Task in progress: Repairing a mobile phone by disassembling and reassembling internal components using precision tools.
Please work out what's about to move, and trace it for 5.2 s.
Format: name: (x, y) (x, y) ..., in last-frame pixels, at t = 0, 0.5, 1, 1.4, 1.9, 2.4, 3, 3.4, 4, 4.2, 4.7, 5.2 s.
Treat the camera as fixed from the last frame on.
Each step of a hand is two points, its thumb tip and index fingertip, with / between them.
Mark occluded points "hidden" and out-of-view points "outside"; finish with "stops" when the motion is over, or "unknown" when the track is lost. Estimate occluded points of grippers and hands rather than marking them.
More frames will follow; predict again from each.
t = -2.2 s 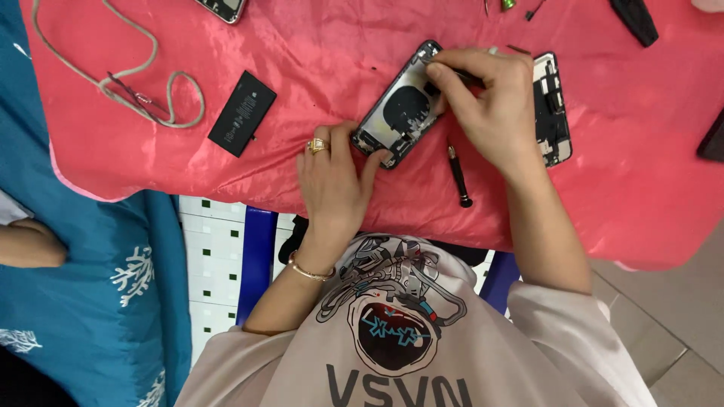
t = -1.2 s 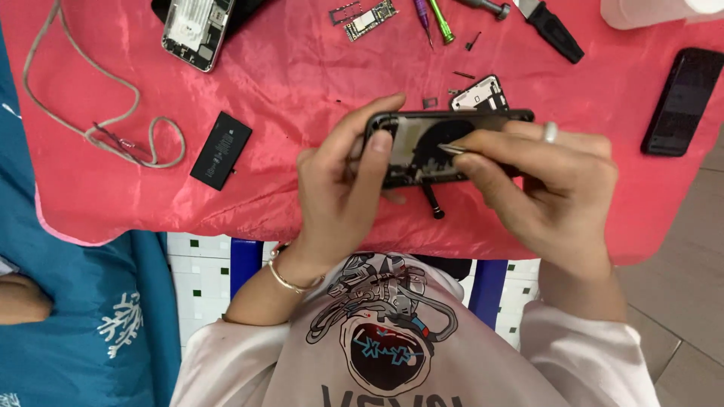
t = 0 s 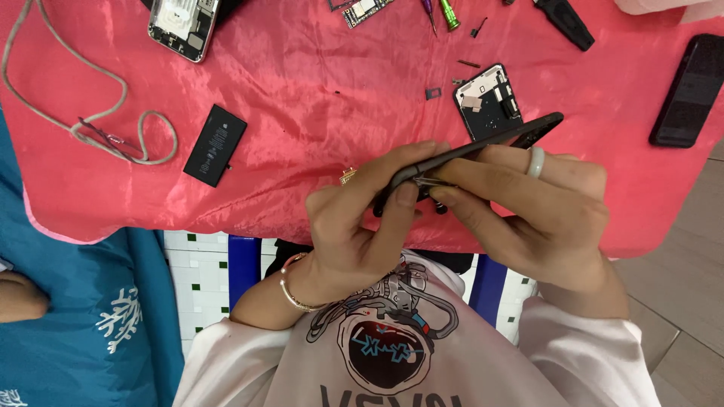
open phone housing: (469, 156) (466, 153) (465, 152) (467, 152) (469, 159) (473, 166) (467, 168) (466, 168) (458, 160) (446, 157) (410, 139) (397, 129)
metal tweezers: (447, 184) (445, 183) (445, 182) (446, 183) (444, 191) (434, 204) (427, 203) (425, 202) (434, 189) (496, 196) (493, 186) (498, 170)
left hand: (404, 182)/(422, 150) (404, 180)/(424, 149) (403, 179)/(423, 148) (406, 181)/(424, 150) (408, 181)/(426, 154) (405, 190)/(423, 163) (394, 190)/(416, 162) (392, 189)/(412, 163) (383, 174)/(398, 147) (371, 159)/(387, 136) (346, 128)/(362, 114) (336, 118)/(355, 112)
right hand: (438, 183)/(441, 170) (433, 178)/(437, 170) (436, 177)/(438, 167) (439, 177)/(438, 167) (445, 182)/(445, 174) (438, 200)/(443, 190) (430, 205)/(437, 189) (428, 200)/(435, 186) (427, 183)/(436, 168) (477, 176)/(482, 160) (482, 170)/(483, 168) (487, 156)/(484, 149)

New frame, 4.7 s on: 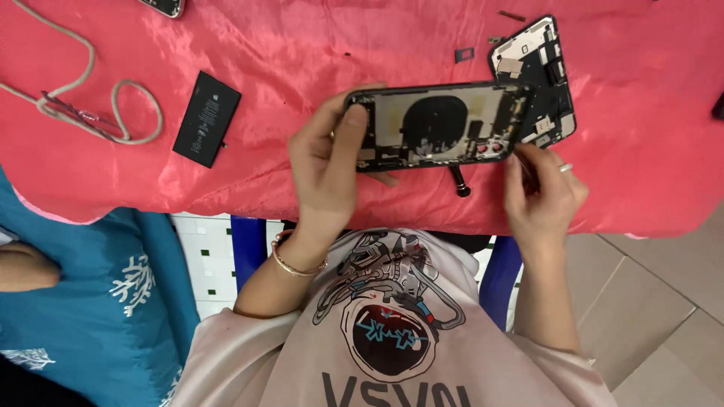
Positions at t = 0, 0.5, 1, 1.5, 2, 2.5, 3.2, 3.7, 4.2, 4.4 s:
open phone housing: (438, 127) (419, 107) (434, 125) (428, 130) (425, 135) (420, 142) (417, 142) (416, 143) (417, 139) (406, 141)
metal tweezers: (527, 173) (536, 157) (430, 140) (401, 136) (399, 138) (418, 136) (422, 136) (423, 136) (511, 124) (513, 135)
left hand: (357, 112)/(377, 92) (345, 94)/(367, 84) (365, 110)/(380, 103) (365, 122)/(381, 116) (365, 125)/(379, 114) (372, 133)/(383, 115) (375, 135)/(386, 116) (375, 134)/(388, 116) (361, 125)/(376, 115) (347, 122)/(363, 116)
right hand: (515, 153)/(517, 151) (524, 138)/(521, 129) (419, 133)/(424, 118) (400, 137)/(408, 123) (400, 138)/(405, 128) (399, 133)/(408, 129) (400, 133)/(409, 129) (401, 132)/(410, 128) (486, 110)/(487, 104) (496, 124)/(497, 120)

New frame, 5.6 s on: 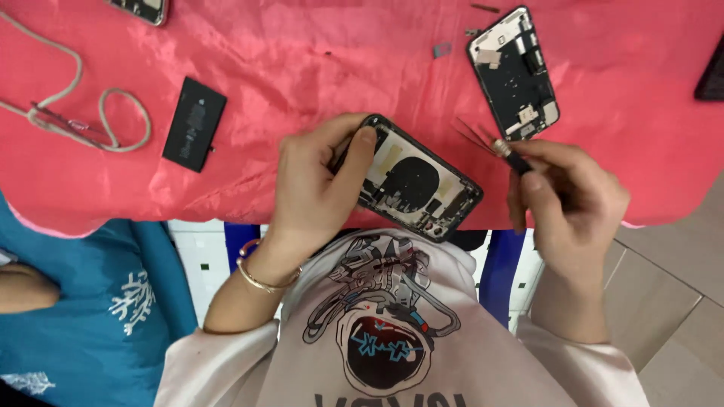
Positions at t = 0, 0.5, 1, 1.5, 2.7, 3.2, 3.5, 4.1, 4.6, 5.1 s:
black precision screwdriver: (520, 165) (455, 167) (448, 167) (448, 166) (437, 166) (416, 157) (413, 157) (410, 156) (416, 156) (418, 159)
left hand: (368, 130)/(382, 140) (372, 137)/(396, 123) (371, 141)/(390, 125) (373, 140)/(389, 127) (374, 144)/(391, 129) (371, 147)/(388, 134) stops
right hand: (532, 169)/(521, 151) (442, 162)/(440, 152) (437, 159)/(437, 152) (437, 158)/(435, 148) (439, 165)/(431, 152) (435, 174)/(426, 153) (431, 175)/(429, 147) (440, 169)/(431, 159) (437, 169)/(435, 142) (438, 170)/(441, 148)

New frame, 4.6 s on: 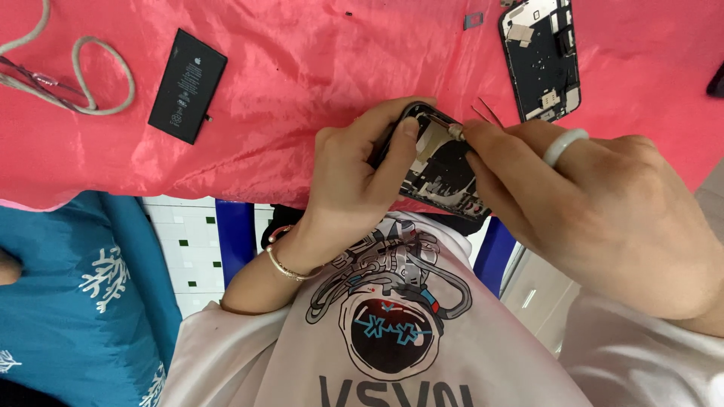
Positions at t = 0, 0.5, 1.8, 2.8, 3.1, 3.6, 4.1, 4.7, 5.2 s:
open phone housing: (441, 163) (444, 163) (441, 162) (447, 165) (454, 164) (468, 164) (468, 161) (467, 159) (458, 159)
black precision screwdriver: (460, 135) (463, 138) (460, 145) (463, 155) (459, 161) (458, 184) (461, 192) (464, 193) (458, 177)
left hand: (409, 124)/(429, 110) (410, 123)/(430, 108) (407, 132)/(423, 103) (425, 141)/(426, 112) (420, 145)/(423, 113) (422, 157)/(425, 128) (419, 157)/(425, 127) stops
right hand: (483, 151)/(485, 120) (484, 152)/(492, 127) (472, 169)/(486, 133) (479, 176)/(489, 142) (475, 192)/(477, 154) (472, 210)/(478, 176) (457, 205)/(483, 173) (463, 203)/(484, 166) (462, 201)/(477, 163)

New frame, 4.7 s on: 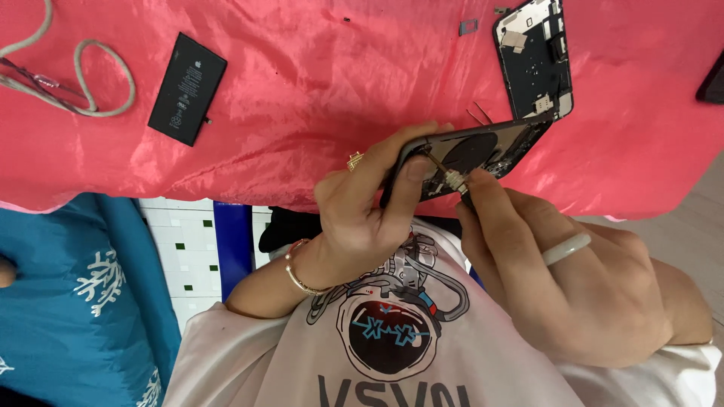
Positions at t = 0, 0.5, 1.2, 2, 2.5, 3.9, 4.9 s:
open phone housing: (468, 161) (459, 161) (453, 154) (478, 136) (500, 125) (483, 109) (474, 101)
black precision screwdriver: (465, 194) (459, 179) (455, 164) (466, 194) (466, 227) (473, 213) (486, 193)
left hand: (418, 161)/(429, 128) (418, 156)/(428, 125) (415, 148)/(426, 118) (421, 163)/(427, 124) (426, 184)/(431, 145) (424, 166)/(426, 133) (405, 141)/(407, 104)
right hand: (464, 204)/(485, 168) (462, 203)/(477, 165) (452, 189)/(474, 154) (467, 216)/(480, 181) (465, 226)/(481, 221) (458, 211)/(497, 184) (466, 205)/(493, 159)

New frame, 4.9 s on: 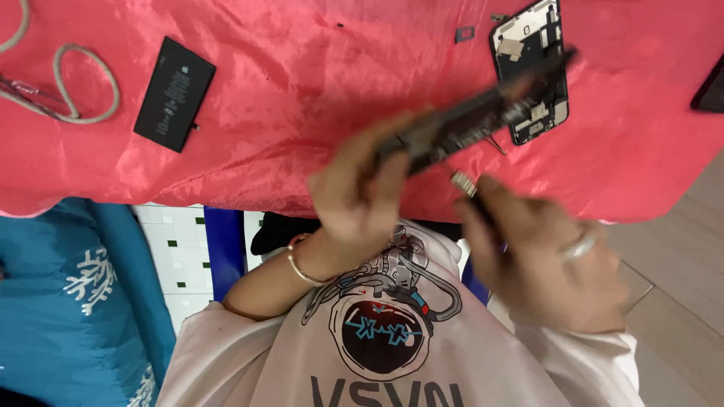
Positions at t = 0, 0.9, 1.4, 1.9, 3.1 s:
open phone housing: (469, 119) (404, 40) (289, 29) (385, 37) (326, 120)
black precision screwdriver: (480, 206) (566, 123) (543, 135) (537, 144) outside
left hand: (398, 157)/(402, 120) (334, 45)/(330, 16) (187, 11)/outside (316, 89)/(366, 56) (225, 153)/(232, 113)
right hand: (460, 217)/(488, 171) (548, 106)/(560, 101) (525, 120)/(536, 113) (523, 130)/(532, 123) outside

